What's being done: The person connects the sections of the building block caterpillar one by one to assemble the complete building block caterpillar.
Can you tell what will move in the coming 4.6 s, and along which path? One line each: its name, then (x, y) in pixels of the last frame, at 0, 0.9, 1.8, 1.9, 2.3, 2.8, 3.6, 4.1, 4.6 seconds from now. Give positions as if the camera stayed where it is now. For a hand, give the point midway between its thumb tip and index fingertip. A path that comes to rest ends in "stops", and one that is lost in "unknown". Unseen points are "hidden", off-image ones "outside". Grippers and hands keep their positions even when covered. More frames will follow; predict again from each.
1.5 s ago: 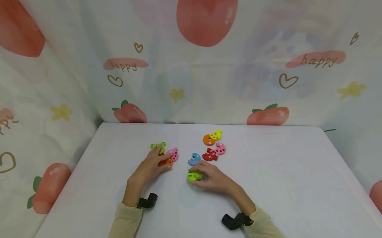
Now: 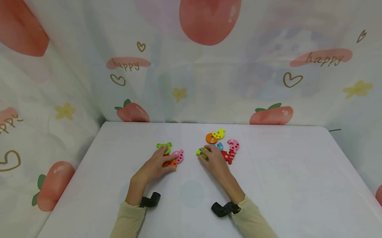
green caterpillar head block: (164, 147) (164, 148) (176, 149) stops
orange caterpillar body block: (173, 163) (172, 164) (183, 169) stops
pink dotted caterpillar block: (178, 156) (178, 156) (190, 161) stops
left hand: (184, 162) (184, 161) (194, 165) (194, 165) unknown

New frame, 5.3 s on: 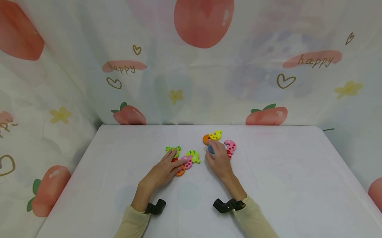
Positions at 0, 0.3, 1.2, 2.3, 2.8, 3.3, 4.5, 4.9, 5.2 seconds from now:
blue caterpillar block: (212, 150) (212, 150) (213, 149) (212, 154) (208, 159) (206, 158) (200, 161) stops
right hand: (213, 146) (226, 141) (225, 142) (219, 154) (212, 159) (211, 158) (205, 165) stops

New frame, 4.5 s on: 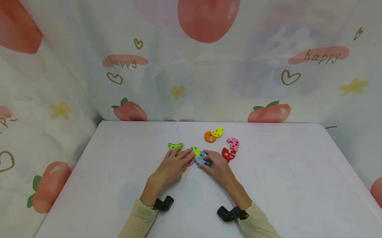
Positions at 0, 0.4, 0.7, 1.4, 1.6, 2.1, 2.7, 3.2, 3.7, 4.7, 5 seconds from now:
right hand: (207, 162) (207, 162) (207, 162) (207, 161) (207, 162) (207, 162) (211, 158) (216, 155) stops

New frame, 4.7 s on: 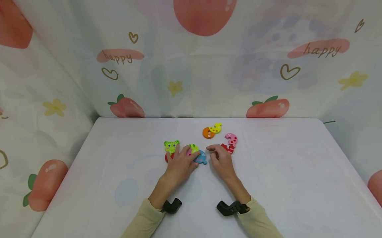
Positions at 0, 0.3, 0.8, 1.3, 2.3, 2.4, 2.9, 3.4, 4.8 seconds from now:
right hand: (216, 150) (216, 149) (216, 149) (215, 149) (215, 150) (215, 150) (217, 149) (217, 148) (222, 132)

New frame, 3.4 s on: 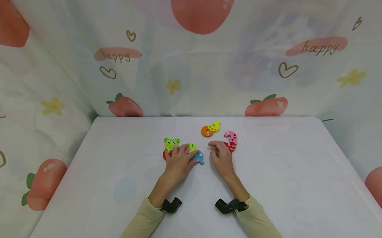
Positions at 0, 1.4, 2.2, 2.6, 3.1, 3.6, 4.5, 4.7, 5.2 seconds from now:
yellow dotted caterpillar block: (214, 127) (215, 126) (220, 130) (216, 142) (206, 150) (204, 157) (204, 159) stops
right hand: (216, 146) (220, 130) (225, 133) (220, 141) (211, 151) (209, 159) (209, 159) (208, 160) (207, 161)

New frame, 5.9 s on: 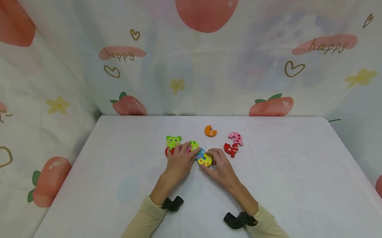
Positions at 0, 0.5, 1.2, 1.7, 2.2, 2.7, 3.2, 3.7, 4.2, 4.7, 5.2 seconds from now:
right hand: (210, 160) (210, 161) (210, 161) (211, 161) (212, 162) (214, 162) (234, 148) (236, 153) (239, 151) (239, 150) (236, 149)

